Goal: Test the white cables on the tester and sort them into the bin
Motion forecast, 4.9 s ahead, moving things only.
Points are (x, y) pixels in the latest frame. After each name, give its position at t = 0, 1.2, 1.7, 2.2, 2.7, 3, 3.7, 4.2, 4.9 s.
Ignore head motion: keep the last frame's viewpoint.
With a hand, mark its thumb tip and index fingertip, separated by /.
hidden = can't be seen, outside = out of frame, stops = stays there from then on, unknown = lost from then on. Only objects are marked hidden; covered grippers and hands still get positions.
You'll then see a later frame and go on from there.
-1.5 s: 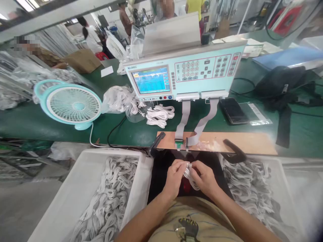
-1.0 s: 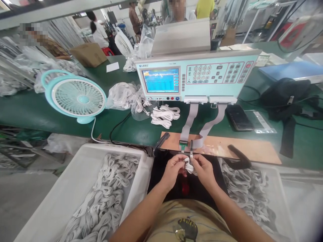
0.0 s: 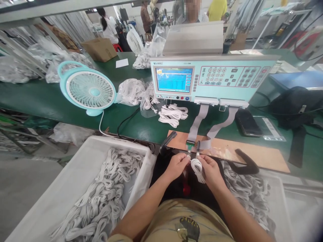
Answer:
coiled white cable: (197, 169) (202, 167) (202, 167) (198, 168) (192, 168) (201, 190) hidden hidden hidden
coiled white cable: hidden hidden hidden (105, 167) (182, 185) (191, 200) (209, 194) (199, 203) (193, 198)
coiled white cable: hidden hidden hidden (102, 178) (188, 175) (199, 195) (195, 190) hidden hidden
left hand: (190, 158)/(190, 164) (121, 167)/(122, 163) (127, 173)/(127, 169) (104, 166)/(106, 157) (188, 172)/(192, 157) (196, 186)/(197, 173) (204, 175)/(204, 175) (201, 187)/(204, 180) (197, 183)/(199, 183)

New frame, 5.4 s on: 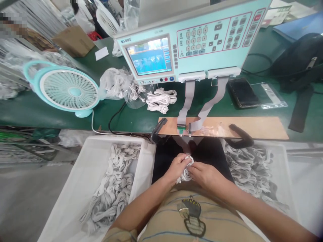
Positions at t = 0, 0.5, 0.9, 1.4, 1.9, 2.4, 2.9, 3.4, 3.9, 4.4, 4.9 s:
coiled white cable: (187, 171) (190, 157) (185, 153) (188, 152) (183, 150) (183, 149) (183, 150) (183, 150) (182, 150) (183, 150) (182, 153)
coiled white cable: (180, 179) (175, 171) (171, 164) (170, 160) (175, 158) stops
left hand: (191, 159)/(193, 161) (187, 147)/(192, 149) (182, 146)/(187, 149) (182, 143)/(185, 149) (181, 139)/(184, 144) (181, 139)/(184, 144) (180, 138)/(184, 144) (180, 138)/(184, 144) (182, 135)/(183, 142) (183, 135)/(185, 143) (182, 137)/(184, 144)
right hand: (192, 173)/(189, 174) (192, 144)/(193, 148) (189, 141)/(191, 145) (188, 139)/(190, 144) (188, 139)/(190, 144) (188, 139)/(190, 145) (188, 139)/(190, 144) (188, 138)/(189, 144) (186, 139)/(187, 143) (187, 140)/(189, 146) (188, 143)/(190, 150)

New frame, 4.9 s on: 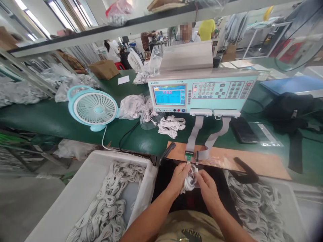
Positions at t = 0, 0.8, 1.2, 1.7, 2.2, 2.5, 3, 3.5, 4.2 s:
coiled white cable: (190, 182) (194, 180) (192, 179) (192, 179) (215, 206) hidden hidden hidden hidden
coiled white cable: (183, 189) (185, 187) (184, 188) (184, 187) (198, 202) (209, 199) (208, 199) (205, 205) (197, 190)
left hand: (191, 164)/(192, 172) (191, 164)/(192, 172) (191, 163)/(193, 171) (190, 161)/(191, 170) (207, 184)/(207, 187) (216, 194)/(214, 183) (213, 187)/(215, 189) (204, 193)/(206, 195) (194, 177)/(194, 182)
right hand: (197, 172)/(198, 179) (197, 167)/(197, 173) (197, 167)/(196, 173) (196, 167)/(195, 171) (213, 184)/(212, 193) (260, 216)/(265, 226) (209, 211)/(207, 206) (207, 192)/(207, 196) (199, 180)/(199, 184)

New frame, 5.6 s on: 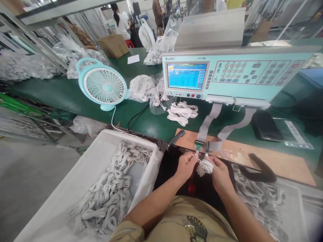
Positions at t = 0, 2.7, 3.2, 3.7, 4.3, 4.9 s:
coiled white cable: hidden hidden (124, 164) (196, 165) (210, 185) (206, 183)
coiled white cable: hidden hidden (120, 169) (189, 178) (210, 202) (203, 205)
left hand: (197, 156)/(198, 163) (148, 181)/(144, 173) (125, 165)/(122, 162) (200, 170)/(199, 155) (212, 176)/(215, 177) (206, 169)/(212, 181)

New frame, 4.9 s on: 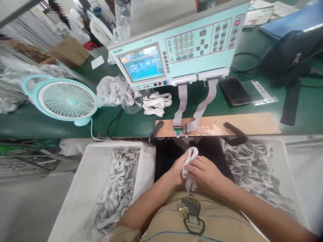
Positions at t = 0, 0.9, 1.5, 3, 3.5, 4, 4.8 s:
coiled white cable: (189, 162) (187, 157) (188, 153) (185, 151) (185, 151) (209, 162) hidden
coiled white cable: (190, 182) (181, 173) (176, 167) (180, 160) (180, 158) (185, 166) (190, 176)
left hand: (189, 150)/(195, 158) (187, 153)/(187, 153) (178, 152)/(183, 149) (177, 138)/(180, 145) (178, 136)/(180, 144) (184, 143)/(188, 148) (193, 151)/(195, 159)
right hand: (189, 171)/(186, 170) (185, 143)/(185, 147) (184, 141)/(184, 143) (184, 140)/(182, 140) (184, 140)/(183, 142) (208, 150)/(209, 155) (188, 179)/(182, 176)

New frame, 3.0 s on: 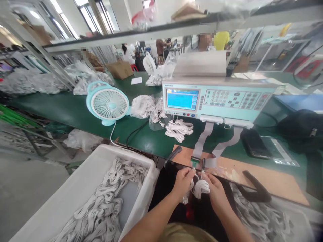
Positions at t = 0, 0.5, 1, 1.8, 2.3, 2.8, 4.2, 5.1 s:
coiled white cable: (201, 188) (201, 187) (225, 211) hidden hidden hidden hidden hidden
coiled white cable: (186, 195) (186, 193) (190, 206) (193, 222) (195, 202) (201, 192) (202, 187) (204, 184)
left hand: (195, 170)/(196, 179) (196, 168)/(195, 178) (201, 178)/(203, 185) (206, 191)/(205, 201) (195, 182)/(198, 185) (198, 183)/(202, 182) (195, 171)/(196, 180) (126, 180)/(130, 175)
right hand: (202, 174)/(198, 174) (203, 175)/(199, 176) (225, 195)/(225, 203) (200, 225)/(193, 219) (201, 194)/(198, 196) (204, 178)/(201, 179) (203, 175)/(201, 176) unknown

